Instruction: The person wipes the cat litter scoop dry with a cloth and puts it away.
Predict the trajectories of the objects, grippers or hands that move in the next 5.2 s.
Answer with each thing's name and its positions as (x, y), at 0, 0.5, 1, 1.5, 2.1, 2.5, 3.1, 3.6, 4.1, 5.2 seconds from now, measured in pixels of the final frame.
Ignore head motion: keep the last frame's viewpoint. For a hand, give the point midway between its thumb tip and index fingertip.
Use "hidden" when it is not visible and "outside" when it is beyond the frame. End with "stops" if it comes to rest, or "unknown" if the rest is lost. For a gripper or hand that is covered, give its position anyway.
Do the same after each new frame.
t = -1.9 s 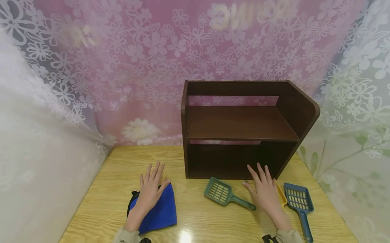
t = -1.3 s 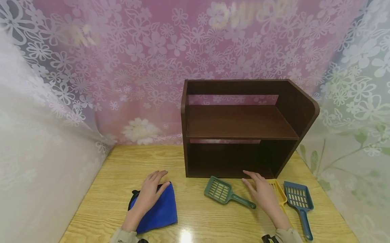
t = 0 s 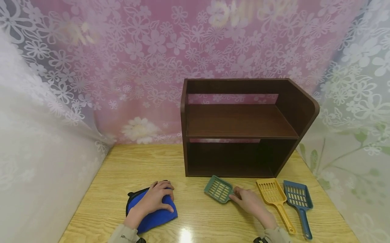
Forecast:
blue cloth with black edging: (155, 209) (156, 210) (159, 209) (165, 200) (169, 187) (172, 183) (185, 172) (193, 172) (197, 174) (198, 172)
green litter scoop: (224, 192) (225, 192) (225, 188) (225, 185) (224, 184) (223, 183) (219, 182) (221, 183) (222, 185) (224, 183)
left hand: (178, 206) (177, 191) (176, 185) (179, 180) (183, 171) (187, 167) (210, 166) (219, 173) (223, 177) (226, 175)
right hand: (234, 195) (236, 197) (234, 192) (235, 192) (235, 191) (234, 189) (225, 188) (227, 185) (226, 187) (228, 184)

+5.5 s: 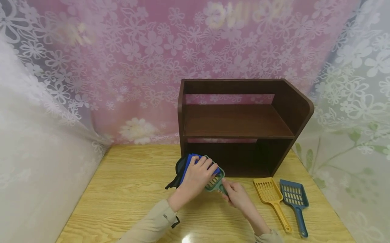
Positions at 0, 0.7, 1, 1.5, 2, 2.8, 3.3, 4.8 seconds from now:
blue cloth with black edging: (191, 171) (188, 176) (190, 172) (194, 174) (186, 171) (184, 187) (188, 188) (188, 181)
green litter scoop: (219, 183) (220, 179) (221, 174) (221, 170) (219, 174) (223, 172) (215, 178) (216, 184)
left hand: (220, 169) (212, 165) (214, 169) (220, 176) (209, 171) (198, 162) (201, 162) (206, 160)
right hand: (224, 184) (229, 183) (229, 179) (230, 177) (229, 179) (233, 177) (227, 182) (231, 189)

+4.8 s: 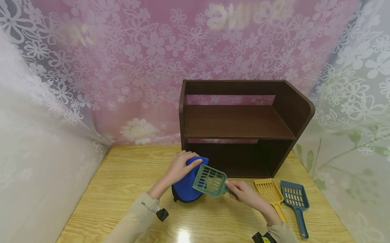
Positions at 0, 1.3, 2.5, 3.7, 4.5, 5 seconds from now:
blue cloth with black edging: (188, 181) (190, 185) (197, 187) (212, 196) (204, 186) (200, 189)
green litter scoop: (216, 184) (215, 191) (229, 170) (224, 164) (222, 176) (222, 182)
left hand: (206, 161) (216, 172) (205, 163) (214, 168) (209, 159) (209, 163)
right hand: (231, 189) (231, 191) (238, 176) (229, 172) (230, 184) (233, 189)

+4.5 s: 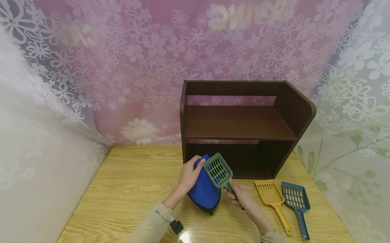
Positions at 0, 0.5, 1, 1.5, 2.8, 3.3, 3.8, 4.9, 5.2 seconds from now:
blue cloth with black edging: (205, 186) (200, 190) (197, 189) (192, 190) (183, 192) (182, 193) (181, 194) (186, 195) (184, 195)
green litter scoop: (222, 177) (223, 183) (227, 177) (228, 166) (213, 114) (207, 115) (203, 115) stops
left hand: (209, 160) (210, 164) (208, 165) (206, 168) (201, 174) (199, 175) stops
right hand: (231, 185) (233, 190) (238, 184) (239, 173) (221, 122) (211, 118) (208, 120) (246, 134) (260, 147)

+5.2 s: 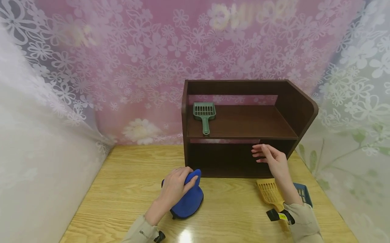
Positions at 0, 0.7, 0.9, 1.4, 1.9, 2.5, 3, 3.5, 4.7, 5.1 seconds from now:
blue cloth with black edging: (186, 195) (183, 198) (183, 198) (184, 198) (184, 198) (184, 198) (183, 198) (184, 197) (190, 180) (197, 172)
yellow litter scoop: (274, 198) (274, 198) (274, 198) (274, 198) (275, 198) (269, 190) (260, 181) (245, 178) (220, 185) (220, 185)
left hand: (199, 176) (197, 177) (197, 177) (197, 177) (198, 177) (198, 177) (197, 177) (197, 176) (211, 165) (220, 172)
right hand: (261, 146) (280, 179) (285, 185) (292, 198) (281, 202) (276, 196) (265, 185) (251, 183) (229, 187) (225, 182)

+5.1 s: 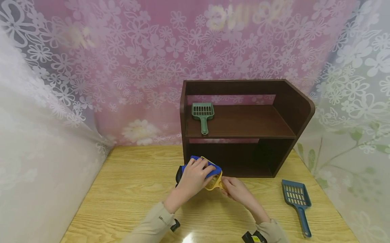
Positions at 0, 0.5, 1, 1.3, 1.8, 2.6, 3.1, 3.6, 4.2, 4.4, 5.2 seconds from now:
blue cloth with black edging: (196, 171) (195, 171) (191, 176) (195, 171) (198, 172) (191, 172) (188, 181) (188, 178) (191, 188) (190, 190) (192, 187)
yellow litter scoop: (217, 182) (216, 181) (217, 180) (218, 181) (221, 176) (220, 178) (218, 179) (216, 183) (224, 174) (221, 174) (213, 180)
left hand: (219, 172) (218, 170) (212, 167) (219, 171) (223, 179) (210, 179) (207, 175) (208, 168) (202, 166) (202, 166) (204, 158)
right hand: (224, 181) (223, 183) (226, 181) (225, 183) (228, 180) (231, 183) (229, 185) (228, 187) (233, 179) (231, 179) (226, 186)

